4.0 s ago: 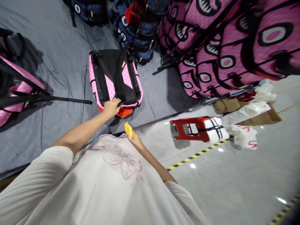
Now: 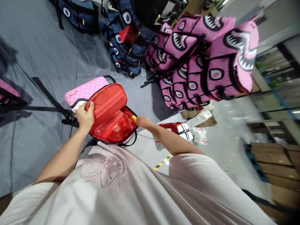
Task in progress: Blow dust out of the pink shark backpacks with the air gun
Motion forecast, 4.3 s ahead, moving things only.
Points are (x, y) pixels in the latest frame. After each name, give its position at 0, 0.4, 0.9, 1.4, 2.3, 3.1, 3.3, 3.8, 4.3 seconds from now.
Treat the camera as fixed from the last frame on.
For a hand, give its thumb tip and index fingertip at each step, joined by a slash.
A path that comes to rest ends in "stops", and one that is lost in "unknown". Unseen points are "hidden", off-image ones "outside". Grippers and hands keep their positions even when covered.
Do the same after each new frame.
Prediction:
pink shark backpack: (102, 109) (102, 112) (106, 109) (111, 108) (108, 107) (107, 110) (110, 112) (108, 109) (110, 108)
yellow air gun: (135, 118) (138, 131) (131, 132) (127, 129) (119, 125) (123, 119) (123, 115) (123, 112) (123, 110)
left hand: (91, 103)/(87, 113) (96, 103)/(91, 112) (99, 99)/(94, 109) (105, 97)/(99, 106) (91, 91)/(88, 91) (114, 111)/(104, 98) (117, 112)/(106, 100) (133, 135)/(129, 132) (138, 139)/(137, 137)
right hand: (132, 121)/(137, 125) (136, 136)/(140, 137) (131, 136)/(136, 139) unknown

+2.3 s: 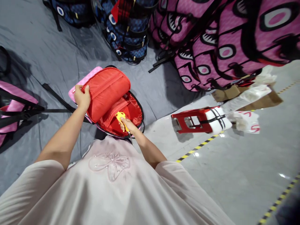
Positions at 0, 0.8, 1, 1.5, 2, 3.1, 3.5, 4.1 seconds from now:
pink shark backpack: (108, 101) (106, 105) (108, 106) (109, 103) (110, 102) (114, 104) stops
yellow air gun: (121, 118) (126, 111) (126, 107) (125, 104) (127, 102) (135, 105) (137, 106) hidden
left hand: (87, 87)/(84, 88) (112, 105)/(101, 93) (115, 105)/(103, 94) (139, 128)/(135, 124) (145, 132)/(145, 130) (149, 130)/(141, 130) (139, 134)/(137, 134) (139, 134)/(135, 138)
right hand: (120, 116)/(120, 123) (125, 114)/(130, 112) (129, 110)/(131, 107) (128, 108)/(132, 101) (116, 102)/(121, 98) (138, 110)/(141, 101) (139, 112)/(143, 103) unknown

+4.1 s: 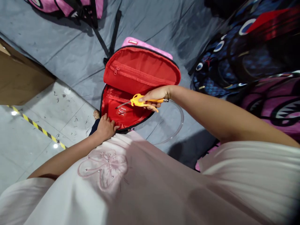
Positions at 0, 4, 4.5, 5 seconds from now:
pink shark backpack: (137, 84) (133, 72) (134, 74) (127, 63)
yellow air gun: hidden (140, 108) (142, 109) (146, 107)
left hand: (118, 126)/(113, 125) (107, 132)/(117, 128) (115, 120)/(117, 118) (125, 99)/(134, 99)

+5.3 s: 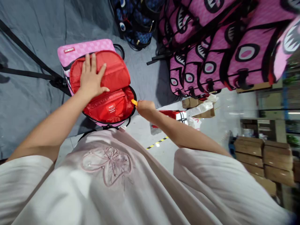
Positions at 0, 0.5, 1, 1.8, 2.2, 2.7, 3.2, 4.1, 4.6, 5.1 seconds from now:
pink shark backpack: (99, 81) (100, 81) (102, 81) (106, 81) (103, 82) (100, 83) (98, 84) (110, 75) (128, 70) (141, 66)
yellow air gun: (135, 103) (135, 103) (116, 105) (111, 108) (131, 100) (136, 108) (138, 105) (164, 109) (162, 114) (171, 108)
left hand: (115, 92)/(107, 64) (110, 86)/(101, 62) unknown
right hand: (137, 106)/(139, 106) (133, 106)/(135, 109) (117, 99)/(113, 105) (107, 113)/(115, 115) (127, 104)/(132, 110) (135, 113)/(142, 116) (135, 114)/(143, 114) (160, 110)/(159, 116) (160, 115)/(159, 119) (171, 112)/(169, 117)

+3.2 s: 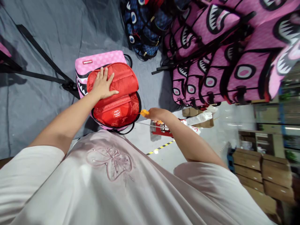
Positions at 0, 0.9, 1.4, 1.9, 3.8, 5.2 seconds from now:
pink shark backpack: (109, 91) (123, 85) (138, 81) (150, 78) (133, 78) (162, 80)
yellow air gun: (145, 113) (168, 119) (165, 123) (175, 118) (179, 79) (171, 108)
left hand: (119, 93)/(113, 73) (114, 91)/(98, 65) unknown
right hand: (142, 122)/(149, 123) (165, 120)/(164, 125) (163, 124)/(163, 127) (175, 122)/(173, 127) (176, 82)/(170, 86) (173, 111)/(173, 111)

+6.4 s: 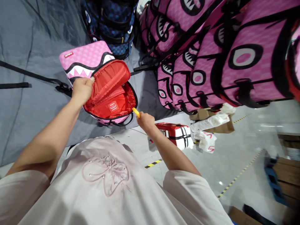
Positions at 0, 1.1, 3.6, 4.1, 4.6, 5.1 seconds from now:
pink shark backpack: (99, 83) (100, 82) (61, 28) stops
yellow air gun: (136, 112) (138, 102) hidden hidden hidden (88, 109)
pink shark backpack: hidden hidden outside outside (31, 105) hidden
left hand: (92, 78)/(87, 88) (92, 80)/(86, 89) outside outside (71, 111)/(70, 91) unknown
right hand: (138, 116)/(141, 115) (137, 106)/(140, 106) unknown

